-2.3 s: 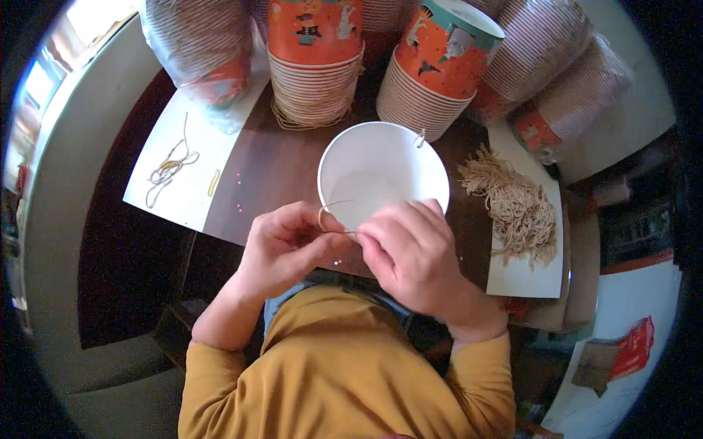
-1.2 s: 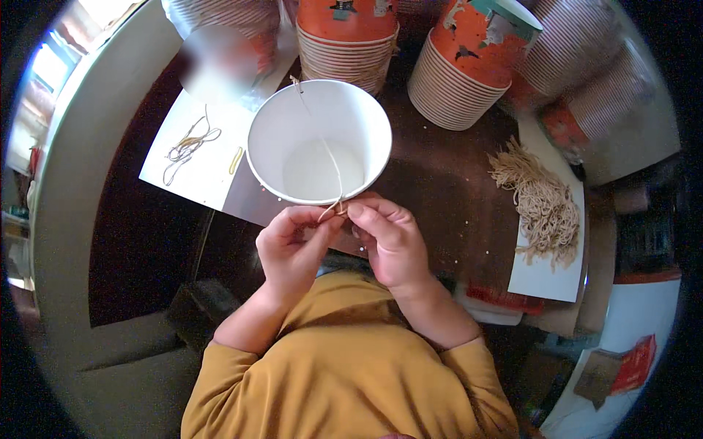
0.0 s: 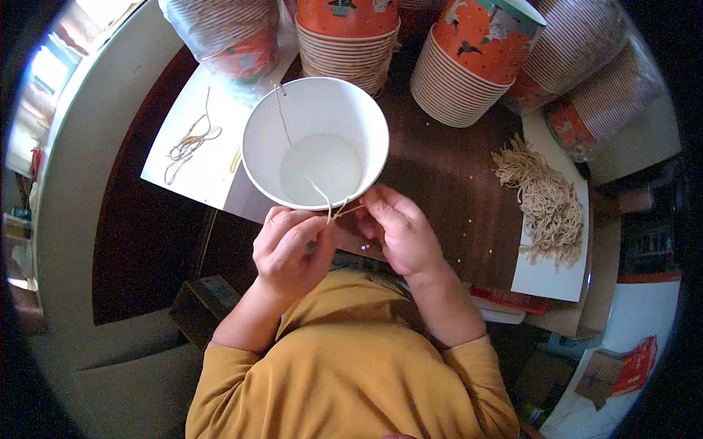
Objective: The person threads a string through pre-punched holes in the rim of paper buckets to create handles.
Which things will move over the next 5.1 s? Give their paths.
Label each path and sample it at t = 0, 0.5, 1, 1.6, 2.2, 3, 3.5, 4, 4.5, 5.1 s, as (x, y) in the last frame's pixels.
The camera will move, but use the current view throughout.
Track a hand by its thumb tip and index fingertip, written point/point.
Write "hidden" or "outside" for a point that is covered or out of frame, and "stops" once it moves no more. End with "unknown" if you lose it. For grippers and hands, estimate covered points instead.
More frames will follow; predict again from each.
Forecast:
orange paper bucket with white inside: (315, 144) (317, 135) (305, 145) (355, 136) outside outside outside stops
orange paper bucket with white inside: (485, 37) (485, 37) (485, 37) (485, 37) (485, 37) (485, 37) (495, 19) (598, 1) (371, 140) (402, 155)
beige twine string: (327, 200) (330, 196) (305, 196) (309, 198) (402, 100) hidden hidden hidden hidden hidden
left hand: (326, 220)/(325, 222) (333, 224)/(333, 216) (317, 238)/(313, 235) (300, 231)/(306, 238) (251, 34)/outside (350, 39)/(305, 2) (397, 137)/(396, 114) (435, 170)/(411, 91) (376, 211)/(377, 201) (379, 221)/(390, 195)
right hand: (367, 190)/(350, 199) (372, 202)/(385, 174) (342, 217)/(341, 208) (409, 119)/(427, 80) (433, 28)/outside (398, 28)/(408, 15) (514, 3)/outside unknown

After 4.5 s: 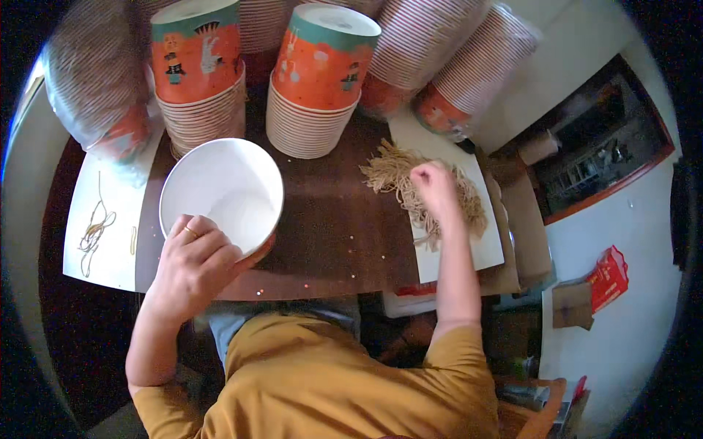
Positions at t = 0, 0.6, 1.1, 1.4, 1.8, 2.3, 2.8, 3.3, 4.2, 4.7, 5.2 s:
orange paper bucket with white inside: (222, 200) (245, 207) (245, 214) (245, 214) (245, 214) (245, 214) (251, 209) (252, 210) (252, 210) (252, 212) (231, 185)
beige twine string: hidden hidden (304, 142) (264, 170) (238, 182) (214, 212) (201, 214) (198, 215) (197, 216) (205, 225) (231, 221)
left hand: (237, 264)/(231, 257) (236, 274)/(233, 251) (282, 192)/(270, 147) (245, 194)/(242, 183) (225, 193)/(225, 191) (194, 225)/(193, 208) (183, 228)/(185, 211) (185, 225)/(187, 209) (186, 225)/(187, 210) (188, 239)/(185, 234) (190, 245)/(196, 243)
right hand: (412, 175)/(413, 173) (411, 152)/(410, 148) (319, 125)/(325, 119) (284, 153)/(279, 146) (242, 189)/(245, 176) (223, 212)/(227, 208) (204, 209)/(212, 211) (200, 212)/(207, 213) (200, 211)/(206, 212) (201, 243)/(207, 215) (247, 241)/(255, 220)

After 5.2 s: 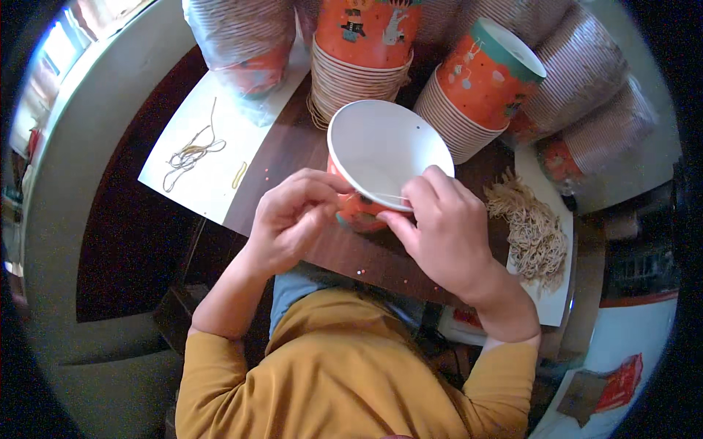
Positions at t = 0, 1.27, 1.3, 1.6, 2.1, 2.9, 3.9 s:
orange paper bucket with white inside: (388, 162) (397, 176) (396, 176) (401, 176) (403, 166) (406, 158) (378, 153)
beige twine string: (384, 198) (378, 236) (376, 236) (375, 256) (374, 257) (372, 260) (355, 244)
left hand: (332, 205)/(338, 205) (363, 247)/(371, 233) (361, 246)/(369, 233) (360, 239)/(369, 231) (370, 241)/(378, 228) (387, 227)/(405, 216) (355, 224)/(354, 219)
right hand: (389, 221)/(410, 206) (364, 288)/(364, 277) (374, 284)/(378, 273) (392, 245)/(388, 224) (379, 256)/(384, 249) (380, 260)/(383, 258) (365, 241)/(371, 234)

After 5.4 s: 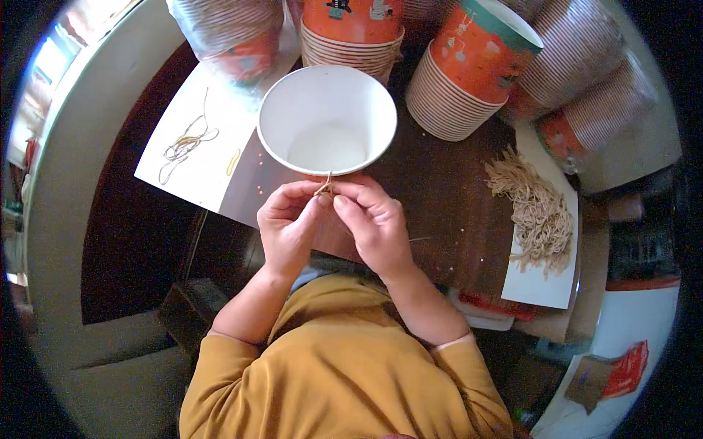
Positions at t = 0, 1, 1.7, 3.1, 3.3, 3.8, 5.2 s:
orange paper bucket with white inside: (327, 122) (311, 118) (312, 120) (317, 120) (316, 121) (317, 122) (335, 119)
beige twine string: (327, 190) (337, 192) (337, 188) (340, 189) (340, 189) (343, 187) (379, 238)
left hand: (321, 197)/(318, 185) (334, 205)/(319, 174) (335, 202)/(332, 192) (341, 204)/(335, 183) (339, 195)/(337, 189) (329, 189)/(334, 196) (370, 311)/(368, 315)
right hand: (338, 197)/(330, 184) (349, 188)/(341, 190) (352, 186)/(340, 187) (366, 172)/(359, 182) (370, 169)/(362, 179) (367, 170)/(362, 178) (366, 172)/(368, 163)

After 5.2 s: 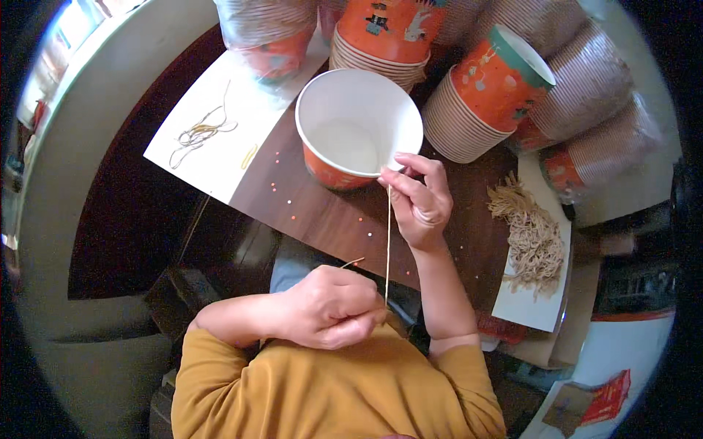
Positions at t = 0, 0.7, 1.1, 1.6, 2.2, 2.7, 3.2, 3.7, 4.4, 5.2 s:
orange paper bucket with white inside: (358, 128) (357, 138) (383, 162) (383, 162) (383, 162) (404, 175) (413, 175) (413, 174) (413, 175) (418, 185)
beige twine string: (389, 244) (408, 243) (401, 196) (432, 186) (410, 178) (374, 152) (374, 153) (365, 145) (368, 181) (366, 181)
left hand: (374, 310)/(372, 315) (394, 327)/(400, 323) (332, 232)/(334, 242) (395, 133)/(378, 153) (363, 125)/(352, 145) (339, 145)/(350, 138) (346, 151)/(351, 140) (344, 148)/(352, 139) (335, 183)/(332, 180) (371, 209)/(371, 205)
right hand: (380, 182)/(385, 173) (406, 268)/(391, 258) (486, 170)/(486, 136) (390, 137)/(378, 133) (371, 127)/(365, 129) (366, 140)/(370, 149) (377, 150)/(380, 154) (373, 146)/(375, 151) (366, 227)/(381, 181) (373, 143)/(384, 131)

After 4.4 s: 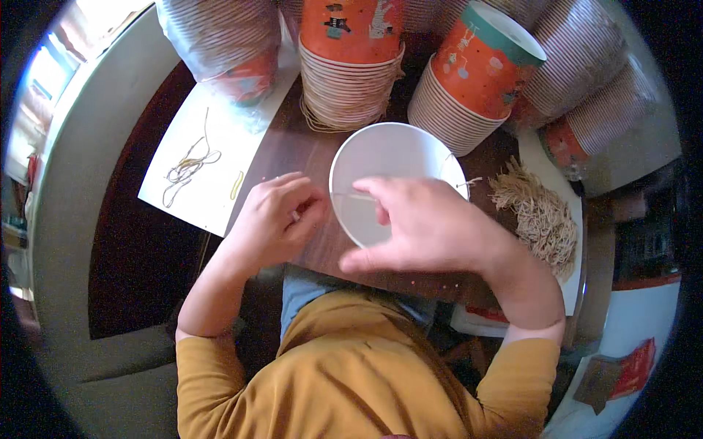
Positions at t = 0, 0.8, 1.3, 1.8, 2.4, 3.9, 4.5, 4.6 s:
orange paper bucket with white inside: (399, 184) (403, 196) (410, 187) (393, 180) (318, 151) (301, 143) (297, 141) (295, 142)
beige twine string: (354, 196) (345, 201) (353, 211) (358, 238) (334, 202) (303, 189) (298, 174) (293, 174)
left hand: (319, 205)/(316, 201) (357, 229)/(358, 224) (351, 233)/(353, 230) (347, 251)/(350, 242) (325, 226)/(321, 221) (292, 212)/(288, 206) stops
right hand: (355, 247)/(368, 194) (345, 159)/(354, 144) (379, 226)/(373, 211) (375, 268)/(378, 258) (346, 224)/(347, 214) (320, 225)/(323, 206) (307, 213)/(310, 204) (304, 213)/(305, 204)

